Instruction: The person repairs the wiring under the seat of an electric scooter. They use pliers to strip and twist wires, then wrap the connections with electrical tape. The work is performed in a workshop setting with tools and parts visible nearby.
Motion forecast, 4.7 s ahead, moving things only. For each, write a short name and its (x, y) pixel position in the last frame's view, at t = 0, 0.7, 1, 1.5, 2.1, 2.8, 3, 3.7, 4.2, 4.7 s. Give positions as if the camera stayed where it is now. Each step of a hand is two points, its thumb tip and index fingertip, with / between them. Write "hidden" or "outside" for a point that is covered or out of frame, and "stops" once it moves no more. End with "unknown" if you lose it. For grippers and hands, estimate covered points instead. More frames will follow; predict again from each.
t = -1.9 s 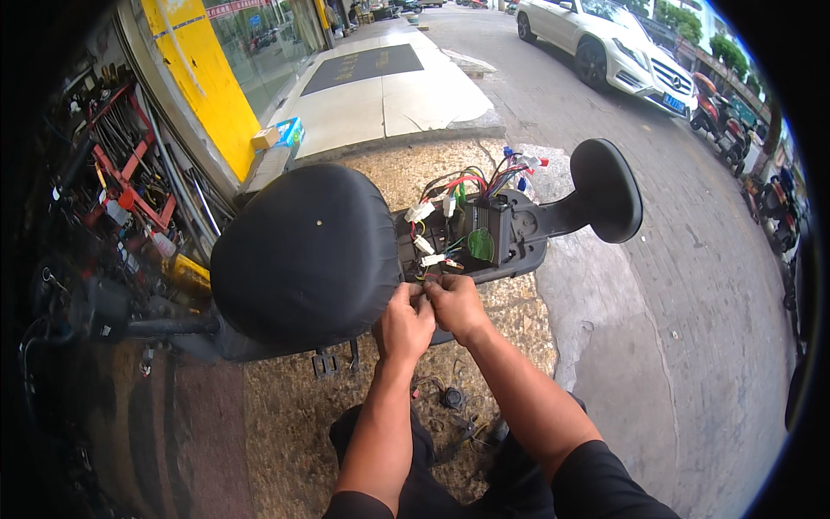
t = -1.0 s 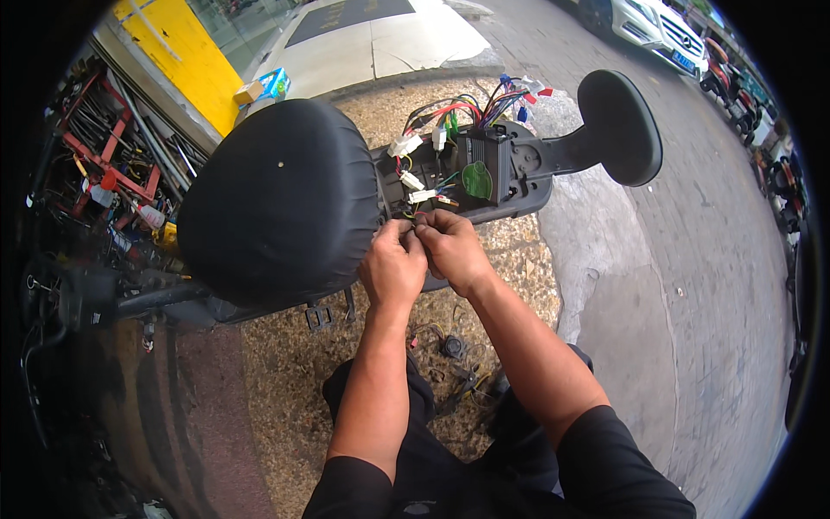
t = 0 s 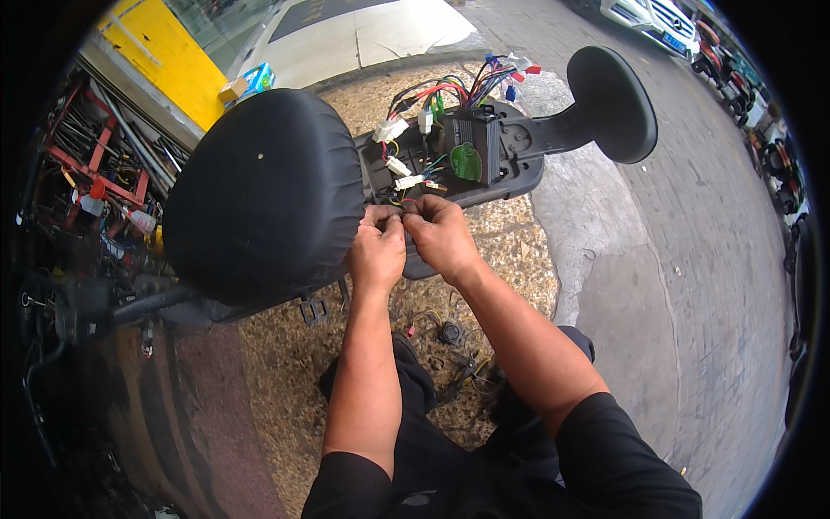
left hand: (394, 213)/(393, 214) (395, 213)/(397, 212) (395, 213)/(396, 211) (399, 214)/(401, 211) (400, 217)/(404, 216) (401, 219)/(409, 220) (401, 216)/(406, 214) (399, 217)/(408, 218) stops
right hand: (405, 215)/(404, 221) (408, 213)/(407, 218) (411, 219)/(410, 219) (405, 214)/(408, 218) (428, 214)/(422, 199) (414, 211)/(417, 204) (412, 203)/(416, 221) (411, 208)/(411, 220) (410, 213)/(409, 207) (418, 217)/(409, 207)

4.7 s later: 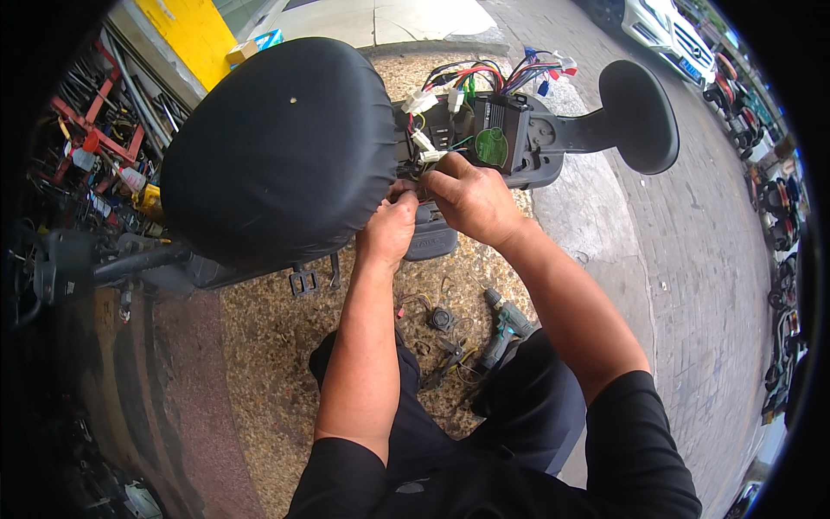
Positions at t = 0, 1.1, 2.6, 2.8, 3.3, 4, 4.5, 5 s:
left hand: (410, 193)/(417, 199) (415, 195)/(418, 196) (418, 212)/(419, 200) stops
right hand: (434, 195)/(427, 183) (426, 199)/(425, 189) (422, 201)/(423, 204) (420, 201)/(422, 205) (416, 201)/(423, 203) (423, 190)/(424, 194) (428, 196)/(432, 199) (421, 194)/(422, 198)

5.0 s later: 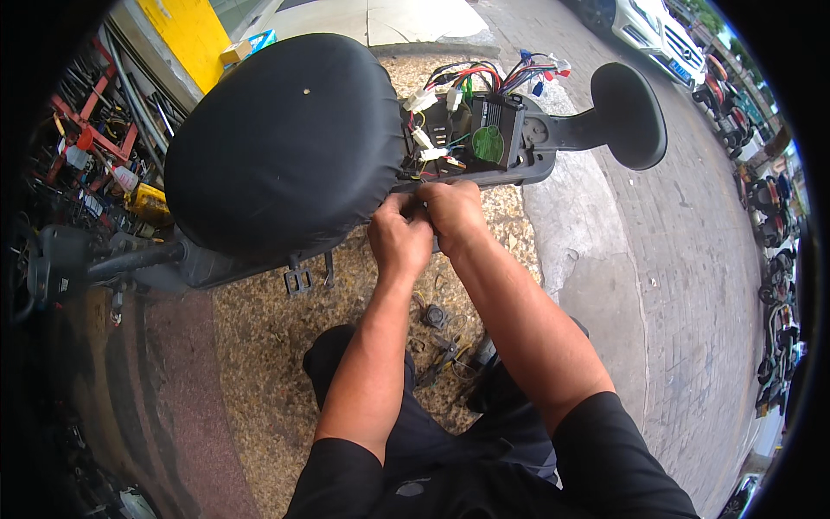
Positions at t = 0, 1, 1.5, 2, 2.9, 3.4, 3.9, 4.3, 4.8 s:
left hand: (419, 205)/(417, 200) (414, 189)/(406, 197) (404, 186)/(393, 192) (404, 180)/(401, 183) (406, 182)/(403, 191) (410, 194)/(395, 202) (377, 224)/(375, 233) (391, 221)/(391, 232) (316, 372)/(324, 390)
right hand: (418, 191)/(419, 194) (425, 206)/(424, 214) (471, 196)/(470, 204) (511, 182)/(509, 193) (494, 197)/(492, 204) (500, 198)/(499, 205) (497, 199)/(494, 203) (491, 235)/(490, 243) (490, 368)/(494, 378)

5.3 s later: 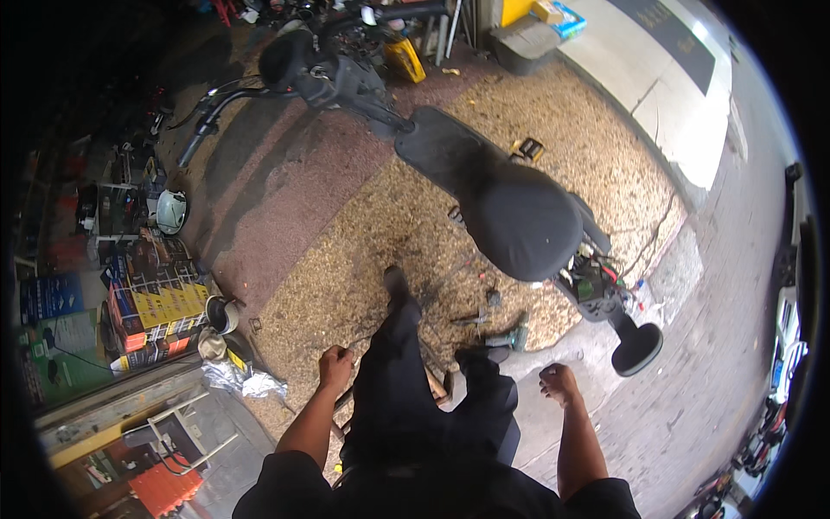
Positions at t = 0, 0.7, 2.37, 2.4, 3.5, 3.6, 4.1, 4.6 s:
left hand: (349, 349)/(347, 357) (260, 338)/(263, 340) (189, 273)/(190, 273) (186, 267)/(188, 267) (190, 103)/(184, 99) (191, 105)/(186, 102) (206, 80)/(206, 82) outside
right hand: (539, 374)/(539, 377) (337, 249)/(345, 249) (237, 157)/(244, 158) (236, 154)/(243, 155) outside outside outside outside

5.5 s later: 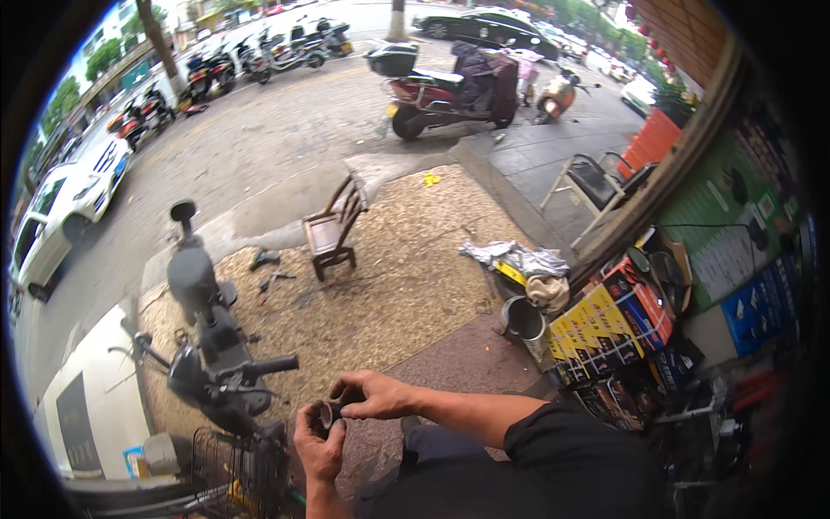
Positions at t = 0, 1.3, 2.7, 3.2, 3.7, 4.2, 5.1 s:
roll of black electrical tape: (326, 414) (297, 223) (246, 199) (262, 183) (265, 179) (233, 189) (209, 218)
left hand: (340, 420)/(324, 404) (305, 224)/(299, 221) (251, 198)/(249, 199) (267, 186)/(261, 180) (260, 180)/(262, 182) (229, 193)/(232, 189) (207, 214)/(207, 220)
right hand: (344, 415)/(335, 400) (312, 220)/(312, 221) (254, 194)/(257, 197) (268, 177)/(270, 181) (270, 176)/(268, 173) (240, 178)/(240, 179) (210, 214)/(214, 215)

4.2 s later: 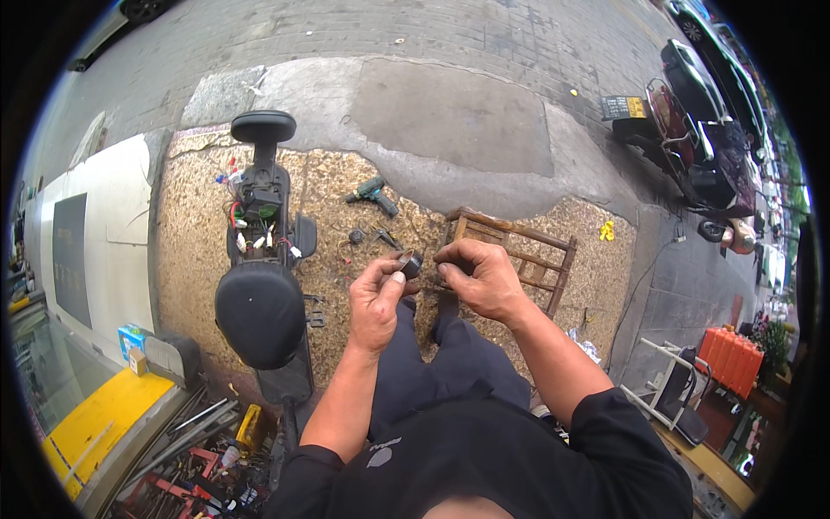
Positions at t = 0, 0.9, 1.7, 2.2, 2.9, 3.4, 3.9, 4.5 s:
roll of black electrical tape: (410, 266) (325, 276) (354, 214) (334, 223) (327, 224) (336, 228) stops
left hand: (398, 275)/(407, 265) (325, 276)/(318, 261) (362, 212)/(352, 210) (339, 223)/(328, 217) (332, 223)/(322, 217) (342, 228)/(331, 222) stops
right hand: (442, 268)/(439, 259) (332, 275)/(338, 265) (358, 197)/(357, 197) (337, 210)/(335, 212) (329, 213)/(328, 213) (339, 217)/(338, 217) stops

